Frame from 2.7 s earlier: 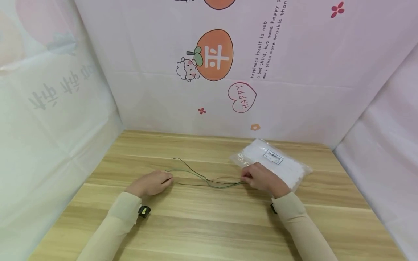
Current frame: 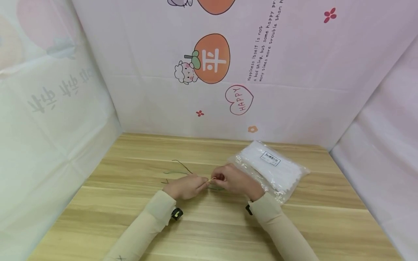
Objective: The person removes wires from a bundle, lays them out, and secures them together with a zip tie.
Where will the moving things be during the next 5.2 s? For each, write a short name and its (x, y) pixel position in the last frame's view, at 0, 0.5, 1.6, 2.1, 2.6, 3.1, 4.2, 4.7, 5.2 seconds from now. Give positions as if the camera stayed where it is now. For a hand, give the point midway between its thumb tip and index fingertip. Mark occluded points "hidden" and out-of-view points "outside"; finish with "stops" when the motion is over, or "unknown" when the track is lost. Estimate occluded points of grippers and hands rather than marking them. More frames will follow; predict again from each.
left hand: (211, 188) (210, 188) (205, 183) (197, 179) (183, 181) (177, 184) (171, 183) (178, 184) (186, 185)
right hand: (216, 182) (221, 182) (235, 182) (233, 178) (243, 177) (244, 179) (247, 179) (241, 179) (245, 181)

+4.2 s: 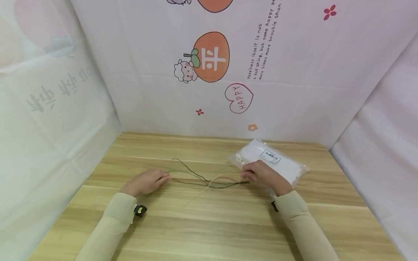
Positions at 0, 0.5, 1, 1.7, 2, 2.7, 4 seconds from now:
left hand: (171, 182) (179, 182) (186, 184) (201, 183) (206, 184) (209, 186) (209, 188)
right hand: (247, 178) (241, 177) (246, 179) (224, 179) (215, 180) (209, 181) (213, 181)

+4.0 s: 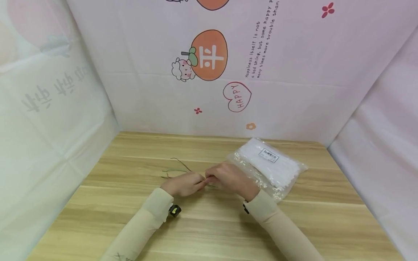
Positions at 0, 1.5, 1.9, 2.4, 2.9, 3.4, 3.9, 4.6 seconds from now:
left hand: (207, 187) (180, 180) (188, 181) (196, 184) (206, 185) (215, 186) stops
right hand: (212, 181) (248, 172) (239, 178) (240, 175) (225, 179) (218, 182) (219, 183) (218, 185)

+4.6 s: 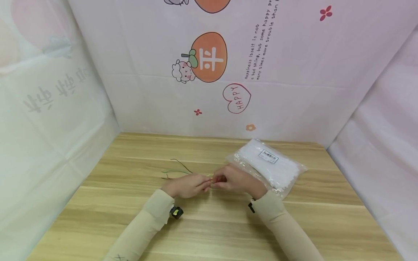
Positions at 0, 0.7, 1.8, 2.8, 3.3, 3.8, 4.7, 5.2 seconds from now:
left hand: (212, 187) (192, 185) (179, 182) (182, 186) (192, 187) (202, 187) (210, 187) (210, 189)
right hand: (218, 186) (233, 179) (242, 174) (238, 177) (235, 177) (221, 181) (212, 180) (221, 183)

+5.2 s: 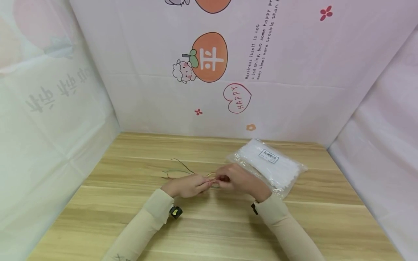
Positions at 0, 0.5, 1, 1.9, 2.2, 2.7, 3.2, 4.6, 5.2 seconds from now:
red wire: (214, 181) (214, 179) (214, 181) (212, 173) (213, 172) (212, 174) (211, 175) (207, 180) (208, 180)
left hand: (211, 189) (210, 188) (214, 189) (202, 187) (202, 186) (189, 186) (196, 183) (179, 183) (177, 182)
right hand: (222, 182) (222, 180) (220, 185) (227, 174) (227, 175) (243, 175) (239, 174) (243, 181) (245, 184)

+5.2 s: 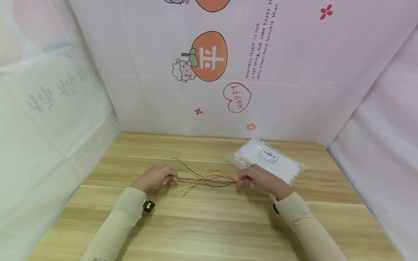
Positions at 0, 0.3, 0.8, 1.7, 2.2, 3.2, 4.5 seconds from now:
left hand: (177, 182) (179, 181) (176, 180) (195, 182) (210, 186) (215, 188) (215, 192)
right hand: (245, 183) (244, 179) (242, 180) (231, 179) (218, 180) (222, 184) (221, 186)

